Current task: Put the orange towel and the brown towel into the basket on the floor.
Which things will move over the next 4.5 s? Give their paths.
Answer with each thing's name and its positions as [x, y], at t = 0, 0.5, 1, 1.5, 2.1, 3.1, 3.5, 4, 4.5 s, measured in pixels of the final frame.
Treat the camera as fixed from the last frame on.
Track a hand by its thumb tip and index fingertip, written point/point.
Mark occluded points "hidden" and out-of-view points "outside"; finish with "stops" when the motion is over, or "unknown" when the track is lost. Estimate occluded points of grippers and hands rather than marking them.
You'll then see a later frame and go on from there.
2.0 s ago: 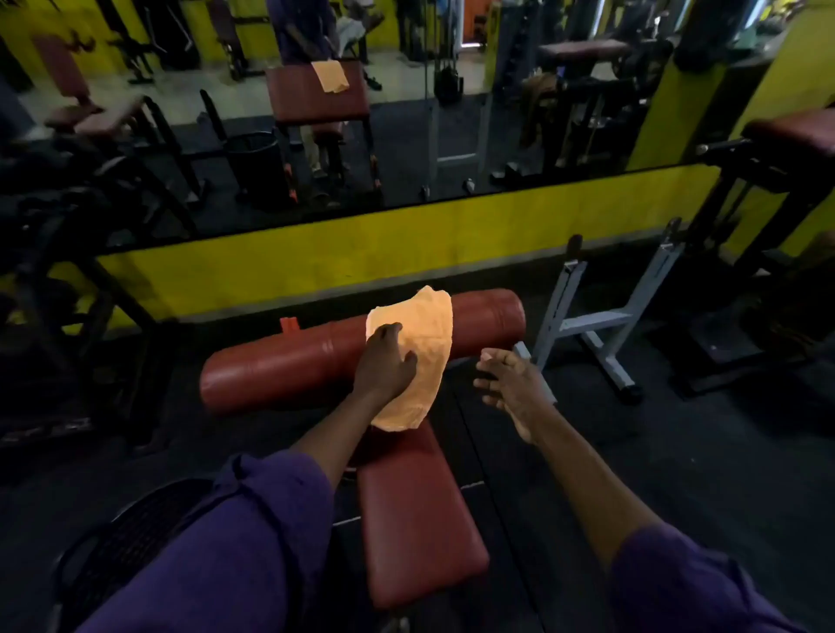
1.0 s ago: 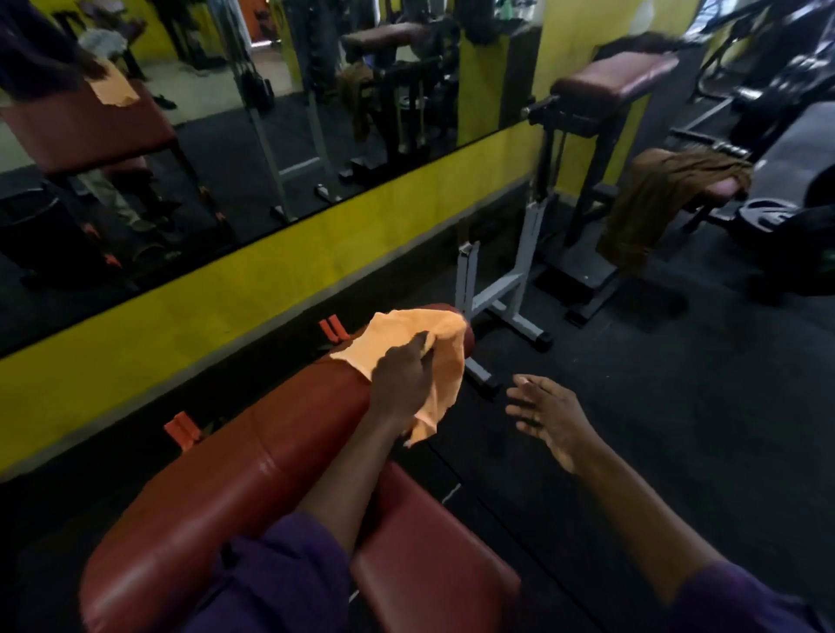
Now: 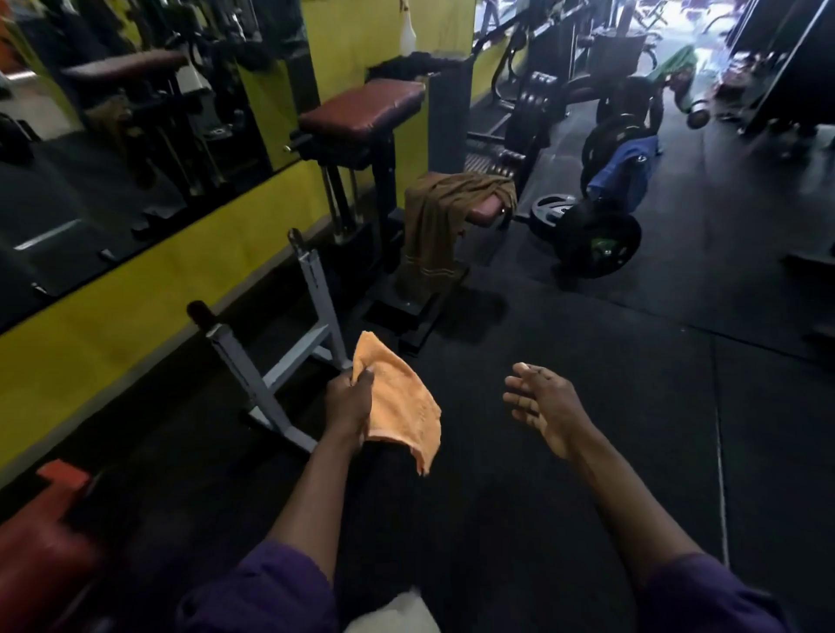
orange towel: [397, 402] [412, 295] [429, 225] [428, 209] [421, 203] [432, 213] [442, 255] [512, 366] [560, 562]
brown towel: [446, 219] [446, 219] [446, 219] [446, 219] [458, 212] [459, 200] [439, 239] [468, 333] [492, 474]
left hand: [371, 367]/[377, 374] [398, 269]/[398, 272] [419, 209]/[418, 211] [417, 196]/[414, 201] [410, 194]/[409, 198] [419, 212]/[417, 214] [435, 259]/[432, 264] [506, 380]/[491, 389] [565, 632]/outside
right hand: [518, 367]/[511, 371] [492, 253]/[488, 259] [493, 201]/[491, 203] [475, 186]/[475, 186] [465, 193]/[456, 186] [437, 185]/[431, 189] [428, 211]/[428, 221] [440, 316]/[442, 321] [423, 507]/[427, 517]

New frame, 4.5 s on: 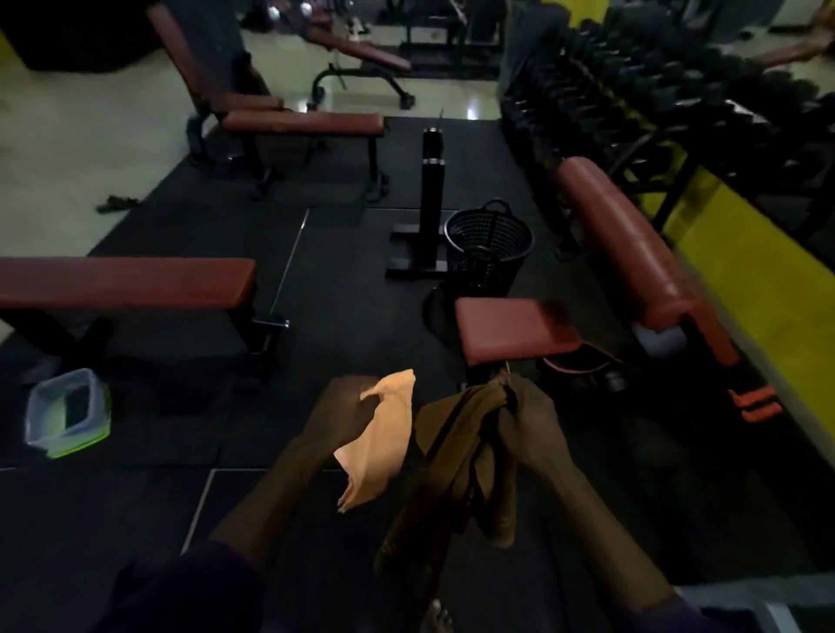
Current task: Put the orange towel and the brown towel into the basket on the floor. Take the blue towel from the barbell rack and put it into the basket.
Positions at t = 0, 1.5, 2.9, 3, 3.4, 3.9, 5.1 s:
orange towel: [380, 437] [393, 151] [459, 134] [460, 137] [473, 150] [469, 168] hidden
brown towel: [459, 470] [410, 110] [469, 97] [468, 101] [463, 92] [463, 92] hidden
left hand: [373, 391]/[381, 388] [393, 142]/[397, 144] [464, 129]/[463, 132] [464, 132]/[464, 136] [477, 145]/[481, 148] [468, 158]/[467, 160] [455, 200]/[452, 201]
right hand: [499, 401]/[491, 394] [444, 140]/[441, 133] [496, 158]/[503, 163] [492, 165]/[497, 170] [474, 180]/[475, 185] [479, 173]/[479, 175] [402, 217]/[407, 230]

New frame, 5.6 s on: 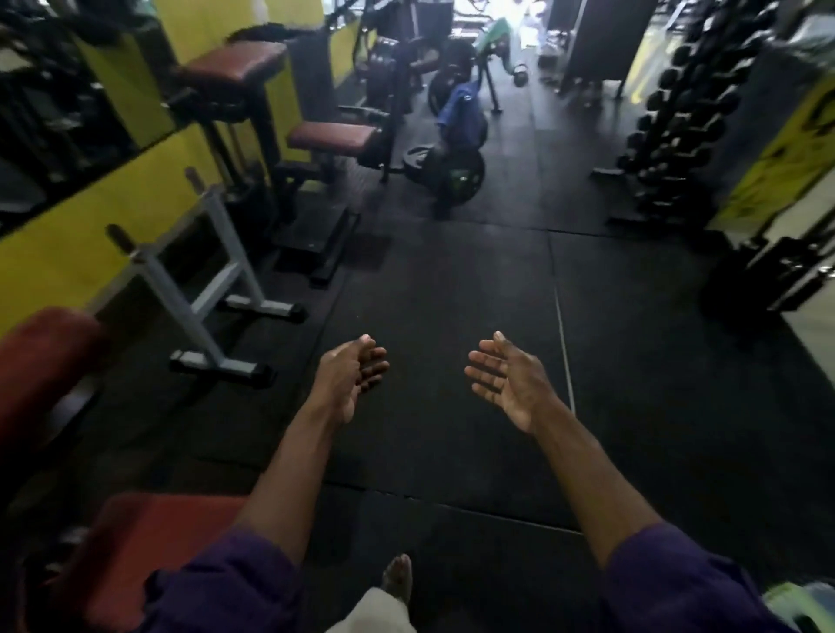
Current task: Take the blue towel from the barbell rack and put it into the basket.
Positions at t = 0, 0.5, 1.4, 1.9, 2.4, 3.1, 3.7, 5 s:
light blue towel: hidden outside outside outside outside outside outside [814, 167]
left hand: [372, 335]/[381, 341] [513, 262]/[515, 267] [706, 157]/[709, 161] [772, 111]/[776, 111] outside outside outside outside
right hand: [497, 332]/[480, 345] [617, 285]/[598, 294] [802, 169]/[782, 177] outside outside outside outside outside

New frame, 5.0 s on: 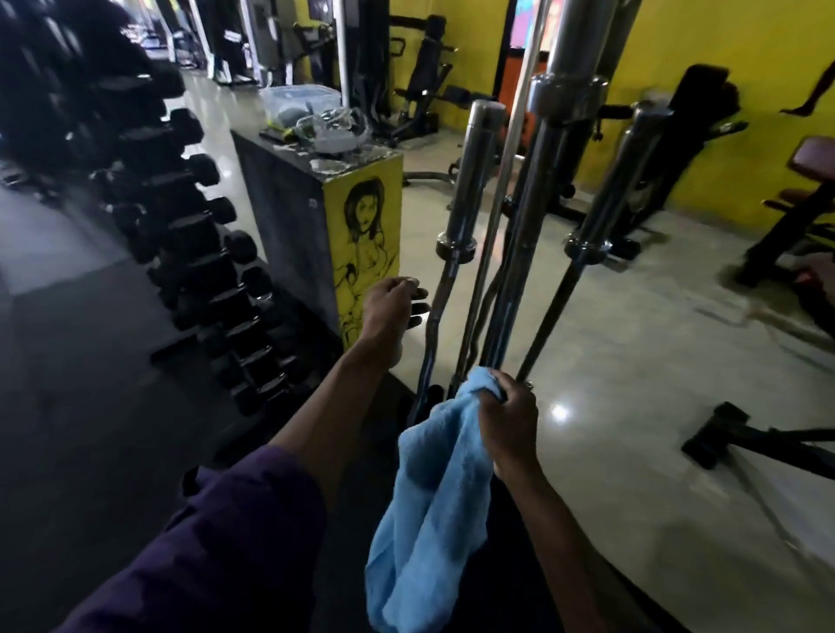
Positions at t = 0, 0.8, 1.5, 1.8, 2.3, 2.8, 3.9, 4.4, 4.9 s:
light blue towel: [433, 502] [228, 481] outside outside outside outside outside outside outside
left hand: [410, 286]/[418, 289] [43, 404]/[55, 399] outside outside outside outside outside unknown
right hand: [476, 392]/[472, 369] [161, 401]/[137, 388] outside outside outside outside outside outside unknown

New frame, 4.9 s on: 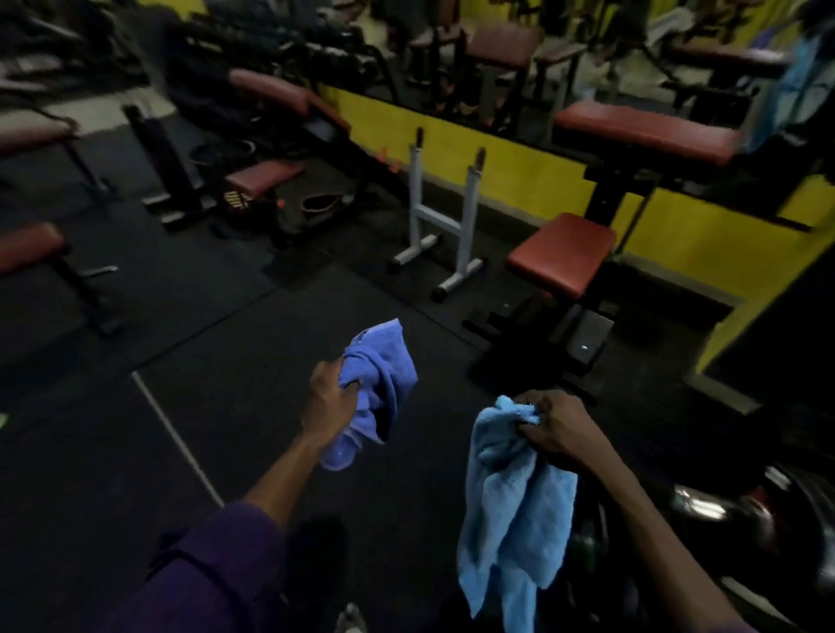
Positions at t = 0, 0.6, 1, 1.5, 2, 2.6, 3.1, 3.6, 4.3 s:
light blue towel: [517, 502] [309, 341] [251, 287] [201, 228] [166, 167] [150, 120] [157, 91] [163, 66] [182, 129]
dark blue towel: [372, 389] [176, 354] [149, 298] [108, 243] [89, 183] [94, 136] [110, 115] [126, 104] [171, 108]
left hand: [356, 375]/[355, 373] [134, 332]/[136, 329] [100, 274]/[101, 272] [67, 212]/[67, 211] [54, 152]/[50, 150] [64, 106]/[64, 107] [82, 87]/[82, 88] [112, 82]/[100, 79] [147, 80]/[149, 82]
right hand: [525, 430]/[516, 426] [294, 287]/[291, 285] [226, 219]/[223, 221] [169, 156]/[163, 157] [143, 113]/[138, 113] [133, 65]/[129, 66] unknown

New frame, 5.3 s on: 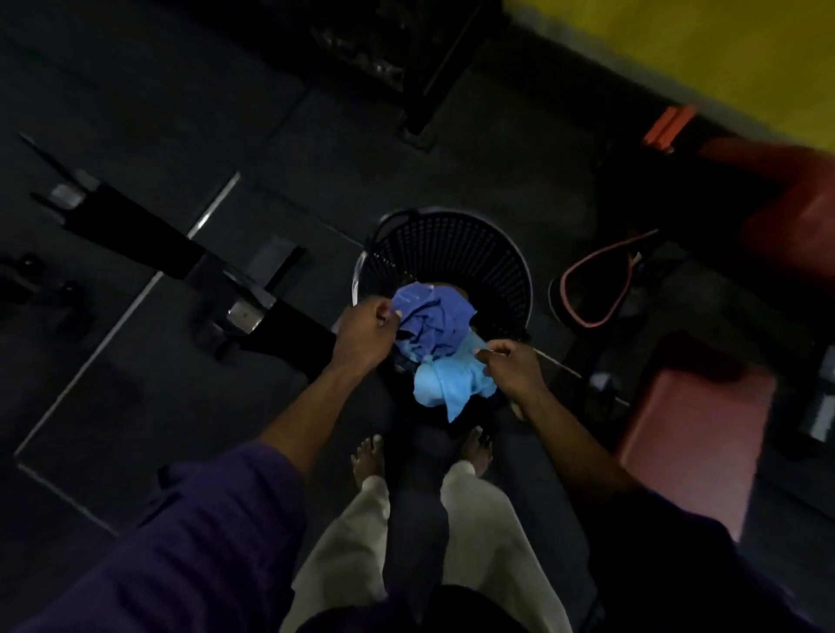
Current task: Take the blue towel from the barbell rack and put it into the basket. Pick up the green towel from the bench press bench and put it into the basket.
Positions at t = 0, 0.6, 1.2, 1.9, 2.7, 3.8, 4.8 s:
light blue towel: [454, 378] [454, 366] [421, 323] [438, 393] hidden hidden hidden
left hand: [394, 318]/[391, 319] [380, 356]/[382, 353] [382, 338]/[382, 337] [567, 358]/[566, 380] outside unknown
right hand: [473, 354]/[480, 356] [459, 383]/[473, 394] [438, 305]/[446, 311] [722, 441]/[678, 425] outside unknown

